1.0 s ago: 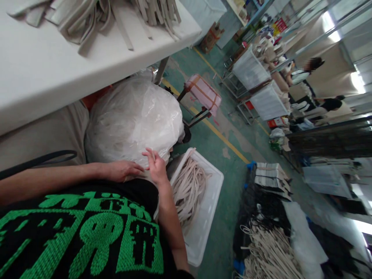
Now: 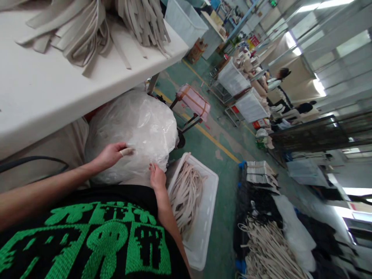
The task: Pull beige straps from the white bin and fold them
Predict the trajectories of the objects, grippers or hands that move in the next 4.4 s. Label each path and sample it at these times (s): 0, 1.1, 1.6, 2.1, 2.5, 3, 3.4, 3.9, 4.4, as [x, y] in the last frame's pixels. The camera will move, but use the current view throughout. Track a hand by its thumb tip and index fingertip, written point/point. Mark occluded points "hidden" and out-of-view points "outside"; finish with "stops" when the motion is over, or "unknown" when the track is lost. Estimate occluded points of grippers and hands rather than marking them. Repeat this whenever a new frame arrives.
beige fabric strap: hidden [155, 146] [182, 152] [190, 143] [185, 140] [156, 169] [153, 171] [163, 176] [175, 173]
left hand: [136, 151]/[131, 154] [144, 166]/[140, 164] [141, 159]/[136, 165] [134, 177]/[127, 176] [133, 181]/[125, 183] [146, 161]/[141, 161] [158, 164]/[155, 169] [171, 175]/[163, 179] [180, 184]/[172, 185]
right hand: [152, 167]/[150, 166] [144, 144]/[146, 150] [183, 125]/[182, 128] [197, 113]/[194, 118] [192, 112]/[187, 114] [143, 168]/[141, 179] [139, 170]/[135, 181] [148, 178]/[143, 183] [153, 185]/[145, 193]

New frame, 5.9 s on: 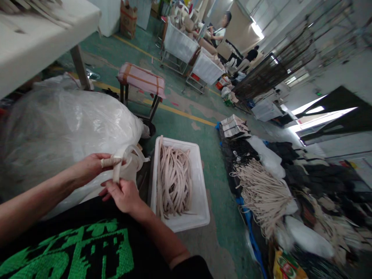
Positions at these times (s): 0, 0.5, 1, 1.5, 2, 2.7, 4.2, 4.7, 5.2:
beige fabric strap: [121, 161] [112, 164] [113, 169] [118, 179] [123, 171] [100, 164] [97, 169] [86, 158] hidden
left hand: [124, 163]/[122, 166] [119, 163]/[118, 163] [120, 166]/[119, 168] [122, 180]/[121, 182] [126, 169]/[121, 176] [80, 127]/[86, 125] [94, 150]/[115, 157] [83, 144]/[111, 148] unknown
right hand: [104, 181]/[99, 194] [99, 184]/[93, 202] [97, 186]/[92, 205] [128, 164]/[124, 157] [118, 182]/[110, 200] [123, 191]/[128, 202] [88, 185]/[90, 186] [89, 172]/[83, 181] [106, 161]/[106, 145]

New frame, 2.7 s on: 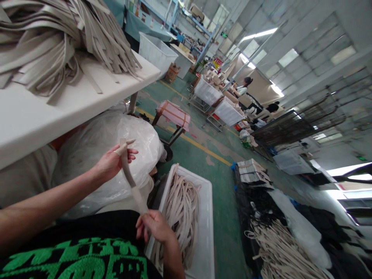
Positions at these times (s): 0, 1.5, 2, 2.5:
beige fabric strap: [130, 180] [130, 184] [127, 172] hidden
left hand: [129, 147]/[133, 146] [138, 169]/[145, 177] [132, 162]/[144, 168] unknown
right hand: [139, 213]/[137, 227] [119, 197]/[118, 199] [123, 185]/[117, 192] [143, 180]/[144, 166]

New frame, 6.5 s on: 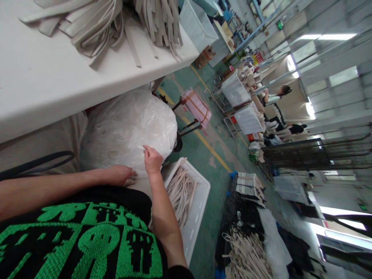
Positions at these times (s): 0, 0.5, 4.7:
left hand: [133, 182]/[133, 181] [120, 129]/[120, 137] unknown
right hand: [146, 151]/[142, 147] [161, 159]/[153, 154] [96, 77]/[105, 79]

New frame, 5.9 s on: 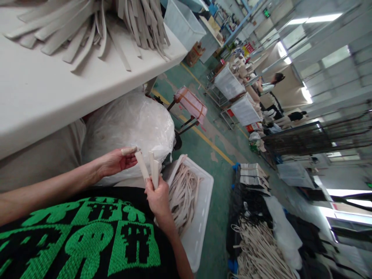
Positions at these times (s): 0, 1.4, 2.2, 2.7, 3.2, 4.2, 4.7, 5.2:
small bunch of beige straps: [151, 170] [169, 175] [175, 186] [170, 183] [174, 180] [186, 182] [185, 188] [176, 213]
left hand: [137, 150]/[137, 150] [176, 165]/[171, 166] [182, 185]/[177, 183] [176, 183]/[171, 182] [177, 185]/[171, 183] [178, 185]/[172, 183] [177, 179]/[172, 191] [172, 136]/[179, 140]
right hand: [147, 179]/[146, 184] [161, 184]/[155, 190] [169, 195]/[160, 200] [166, 192]/[157, 196] [167, 187]/[159, 191] [176, 182]/[167, 183] [179, 190]/[170, 189] [166, 227]/[160, 232]

